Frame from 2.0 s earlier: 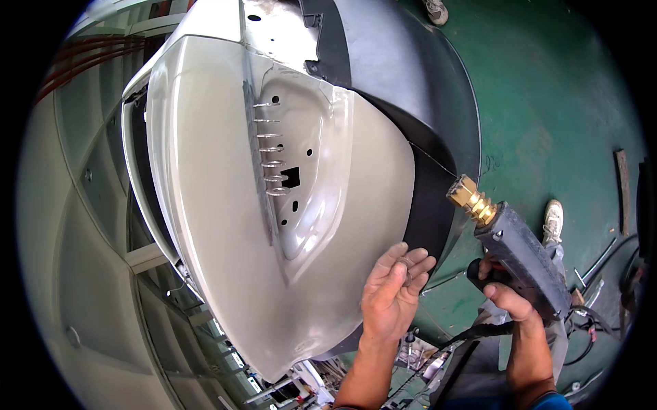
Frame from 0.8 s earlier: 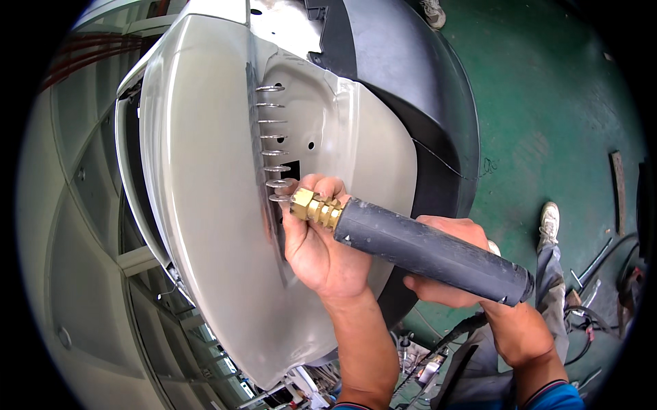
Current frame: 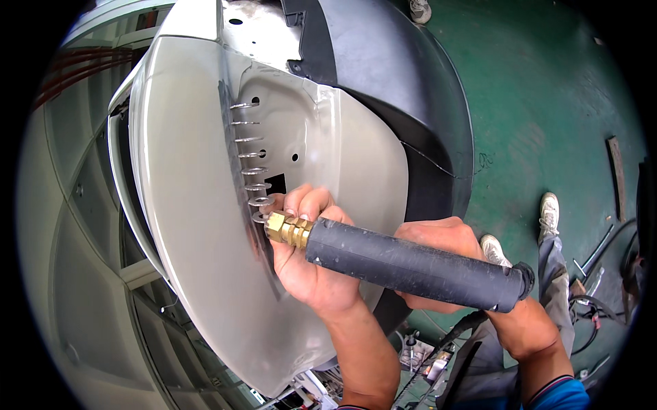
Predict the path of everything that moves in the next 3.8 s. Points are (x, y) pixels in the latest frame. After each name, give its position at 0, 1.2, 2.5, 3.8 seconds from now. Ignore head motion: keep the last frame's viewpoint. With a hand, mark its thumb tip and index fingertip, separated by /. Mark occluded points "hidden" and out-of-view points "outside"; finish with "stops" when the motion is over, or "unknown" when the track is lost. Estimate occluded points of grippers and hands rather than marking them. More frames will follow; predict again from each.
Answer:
black spot welding gun with brass tip: (400, 261) (501, 256) (461, 252) (405, 261)
metal pulling ring washer: hidden (347, 248) (280, 219) (267, 224)
left hand: (259, 217)/(261, 210) (352, 261)/(329, 222) (277, 233)/(275, 214) (272, 231)/(276, 212)
right hand: (405, 284)/(398, 264) (469, 297)/(467, 267) (437, 297)/(433, 270) (409, 282)/(399, 260)

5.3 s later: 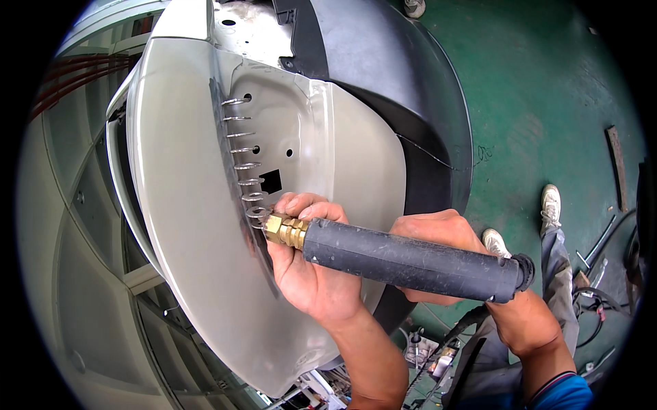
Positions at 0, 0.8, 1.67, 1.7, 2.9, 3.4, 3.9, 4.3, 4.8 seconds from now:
black spot welding gun with brass tip: (398, 258) (415, 274) (526, 197) (522, 192) (504, 189) stops
steel slide hammer: hidden hidden (435, 283) (435, 283) (435, 283) (427, 276) (431, 342) (450, 371) (475, 393)
steel hook attachment: hidden hidden (470, 263) (470, 263) (470, 263) (469, 255) (467, 243) (465, 229) (489, 356)
left hand: (262, 226)/(271, 212) (265, 234)/(272, 214) (490, 348)/(491, 345) (489, 348)/(491, 345) (487, 370)/(485, 367) (472, 377)/(469, 375) (473, 366)/(457, 361) (471, 357)/(471, 356) (491, 383)/(497, 378)
right hand: (404, 279)/(395, 257) (424, 306)/(413, 262) (522, 198)/(521, 205) (520, 195)/(518, 202) (488, 294)/(488, 282) (455, 264)/(452, 257) (470, 328)/(473, 323) (437, 404)/(429, 402) (501, 381)/(502, 376)

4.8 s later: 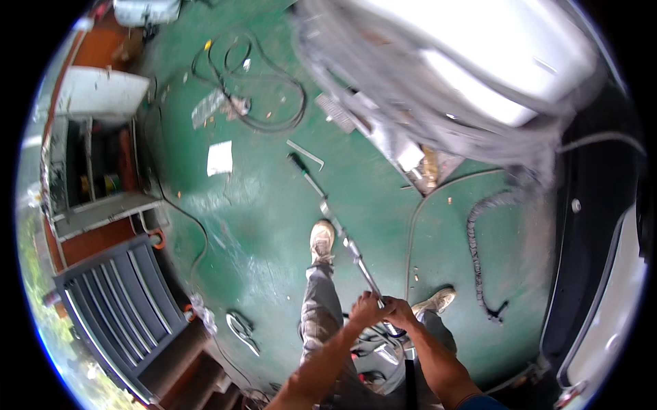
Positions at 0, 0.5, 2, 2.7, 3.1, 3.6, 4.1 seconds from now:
steel slide hammer: (364, 270) (339, 219) (239, 298) (453, 401) (427, 409) (440, 409) outside
steel hook attachment: (311, 181) (396, 167) hidden (509, 276) (452, 360) (437, 387) (473, 382)
thin L-shaped metal rod: (306, 154) (306, 154) hidden (467, 335) (591, 345) (585, 388) hidden
left hand: (392, 306)/(378, 297) (307, 168)/(308, 165) (218, 295)/(214, 281) (507, 274)/(511, 248) (586, 331)/(584, 320) (590, 366)/(593, 363) (590, 366)/(593, 362)
right hand: (378, 312)/(379, 305) (353, 293)/(354, 291) (294, 326)/(294, 310) outside/(428, 404) outside outside outside

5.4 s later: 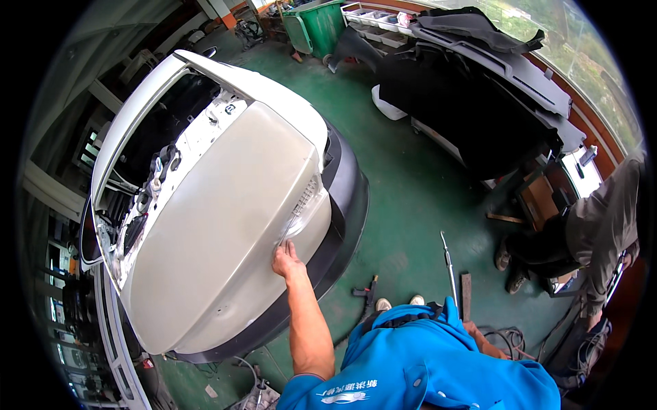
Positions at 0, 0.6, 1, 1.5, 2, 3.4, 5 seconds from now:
steel slide hammer: (454, 289) (455, 306) (447, 286) (390, 256) (369, 243) (371, 243) (479, 252)
steel hook attachment: (443, 241) (438, 238) (401, 222) (311, 232) (304, 218) (303, 205) hidden
thin L-shaped metal rod: (295, 218) (303, 205) (306, 198) stops
left hand: (279, 246)/(281, 242) (289, 235)/(286, 230) (299, 254)/(294, 253) (337, 212)/(343, 210) (325, 199)/(329, 200) (316, 198)/(323, 198) unknown
right hand: (452, 331)/(454, 329) (455, 334)/(455, 331) (458, 314)/(459, 311) (420, 284)/(416, 284) (396, 270)/(392, 270) (403, 272)/(401, 270) (445, 257)/(444, 255)

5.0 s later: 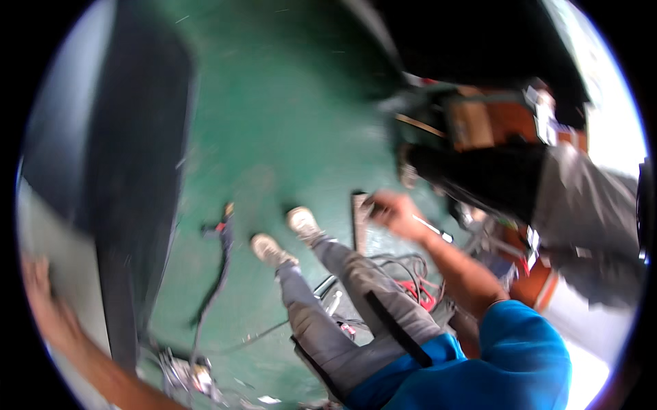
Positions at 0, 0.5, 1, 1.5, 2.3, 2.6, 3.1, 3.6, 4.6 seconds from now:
steel slide hammer: (423, 222) (461, 245) (461, 245) (461, 245) (461, 245) (461, 245) (461, 245) (456, 238) (460, 342)
steel hook attachment: hidden hidden hidden (351, 327) (439, 323) (445, 307) (441, 306) (410, 299) hidden
right hand: (353, 227)/(349, 215) (338, 301)/(338, 297) (341, 330)/(342, 326) (369, 348)/(371, 337) (441, 334)/(437, 325) (453, 307)/(452, 300) (445, 304)/(442, 302) (413, 295)/(411, 293) (456, 330)/(451, 323)

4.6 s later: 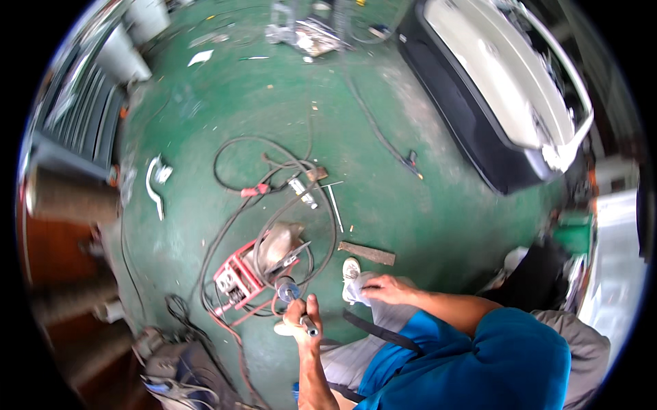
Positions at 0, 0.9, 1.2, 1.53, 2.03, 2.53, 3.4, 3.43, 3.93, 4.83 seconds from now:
steel slide hammer: (298, 307) (438, 168) (440, 170) (449, 166) (447, 170) (447, 172) (447, 175) (447, 175) (447, 174) (454, 174)
steel hook attachment: hidden (460, 190) (456, 182) (461, 179) (466, 169) (466, 170) (465, 170) (466, 169) (472, 166) (472, 166)
left hand: (309, 296)/(303, 315) (446, 170)/(438, 171) (446, 174)/(439, 172) (452, 170)/(445, 169) (452, 174)/(443, 175) (452, 175)/(441, 177) (451, 179)/(443, 178) (450, 179)/(442, 178) (452, 179)/(446, 178) (454, 172)/(455, 171)
right hand: (364, 293)/(364, 290) (464, 191)/(457, 189) (458, 186)/(454, 182) (462, 181)/(461, 179) (467, 174)/(469, 170) (467, 174)/(467, 171) (471, 170)/(471, 169) (472, 169)/(471, 168) (471, 170)/(468, 167) (472, 167)/(470, 161)

